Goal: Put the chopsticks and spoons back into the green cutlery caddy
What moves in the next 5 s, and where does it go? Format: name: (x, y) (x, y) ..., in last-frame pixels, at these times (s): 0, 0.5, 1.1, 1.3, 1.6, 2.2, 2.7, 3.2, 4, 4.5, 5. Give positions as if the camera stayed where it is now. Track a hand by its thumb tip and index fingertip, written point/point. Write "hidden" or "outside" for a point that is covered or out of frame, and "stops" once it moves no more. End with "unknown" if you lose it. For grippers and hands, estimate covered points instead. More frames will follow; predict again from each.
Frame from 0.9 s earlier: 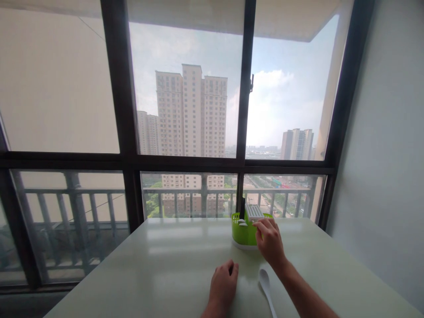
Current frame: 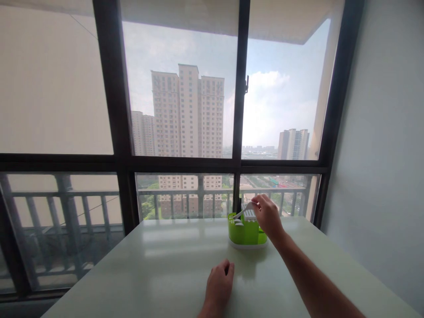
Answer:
green cutlery caddy: (247, 230) (247, 230) (247, 230) (248, 229) (268, 225) (295, 218) (299, 217) stops
white plastic spoon: (244, 210) (242, 215) (239, 219) hidden hidden hidden hidden hidden hidden hidden hidden
left hand: (231, 263)/(231, 276) (232, 263)/(232, 276) (231, 262)/(231, 275) (229, 262)/(229, 275) (231, 263)/(229, 276) (231, 264)/(229, 278) (232, 263)/(229, 275) (254, 289)/(255, 272) (250, 277)/(254, 271) stops
right hand: (254, 204)/(251, 205) (240, 220)/(236, 223) (249, 218)/(259, 208) (245, 215)/(258, 203) (270, 213)/(280, 204) (295, 206)/(308, 202) (285, 214)/(288, 218) (236, 291)/(236, 296) (239, 286)/(233, 288) stops

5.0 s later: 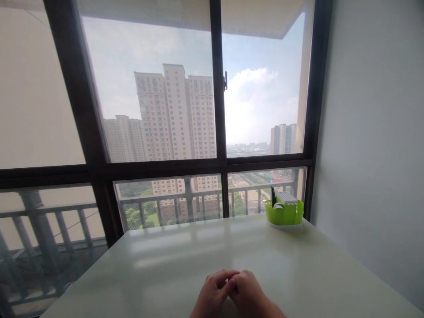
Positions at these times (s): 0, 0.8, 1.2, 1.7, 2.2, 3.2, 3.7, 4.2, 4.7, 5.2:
green cutlery caddy: (284, 212) (284, 212) (284, 212) (284, 212) (284, 212) (283, 213) (273, 220) (229, 261) (227, 264) (227, 264)
left hand: (237, 281)/(241, 273) (237, 281)/(241, 273) (237, 282)/(241, 273) (237, 281)/(241, 272) (237, 281)/(240, 272) (232, 279)/(233, 292) (230, 275)/(229, 282) (213, 286)/(203, 250) (201, 289)/(198, 261) (203, 288)/(196, 259)
right hand: (228, 288)/(222, 290) (228, 289)/(223, 292) (228, 288)/(222, 291) (228, 289)/(221, 291) (228, 289)/(222, 291) (286, 199)/(290, 196) (277, 211)/(280, 206) (243, 254)/(242, 237) (257, 263)/(255, 256) (258, 264)/(258, 264)

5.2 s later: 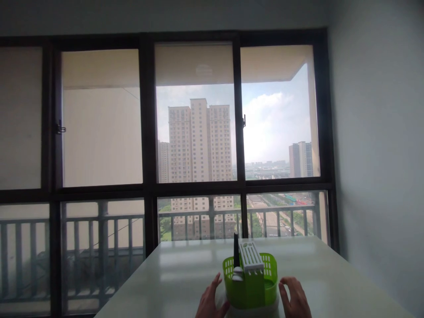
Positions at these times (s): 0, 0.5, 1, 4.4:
left hand: (228, 302)/(221, 273) (227, 306)/(220, 271) (226, 305)/(219, 276) (214, 295)/(219, 269)
right hand: (280, 285)/(280, 287) (278, 283)/(278, 289) (282, 287)/(283, 292) (271, 266)/(273, 258)

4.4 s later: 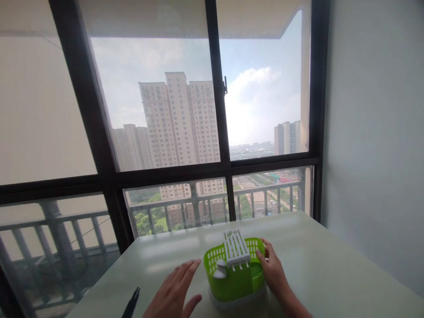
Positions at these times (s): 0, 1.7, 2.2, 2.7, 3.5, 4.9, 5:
green cutlery caddy: (235, 272) (235, 272) (236, 270) (230, 273) (175, 238) (144, 239) (144, 239)
bunch of white spoons: (221, 269) hidden (119, 309) stops
right hand: (259, 250)/(260, 240) (259, 253)/(259, 241) (260, 253)/(259, 241) (255, 254)/(254, 250) (248, 266)/(246, 261) (246, 275)/(243, 271) (246, 285)/(241, 273)

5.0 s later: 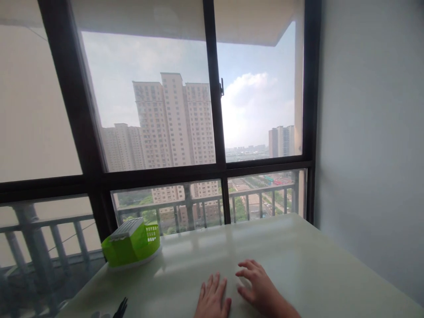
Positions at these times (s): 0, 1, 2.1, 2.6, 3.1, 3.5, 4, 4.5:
bunch of black chopsticks: (121, 309) (121, 309) (121, 309) (121, 309) outside (192, 299) (216, 306) (223, 295)
right hand: (241, 290)/(236, 279) (242, 289)/(236, 280) (243, 287)/(237, 280) (244, 288)/(238, 281) (244, 287)/(238, 280) (243, 286)/(237, 279) (244, 277)/(240, 277) (245, 273)/(241, 275)

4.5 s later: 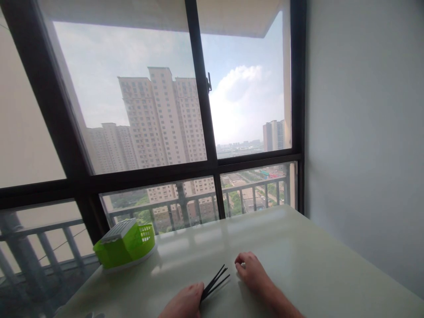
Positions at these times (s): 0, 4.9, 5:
bunch of black chopsticks: (211, 286) (280, 285) (280, 285)
right hand: (238, 264)/(235, 267) (273, 244)/(273, 253) (273, 245)/(273, 253)

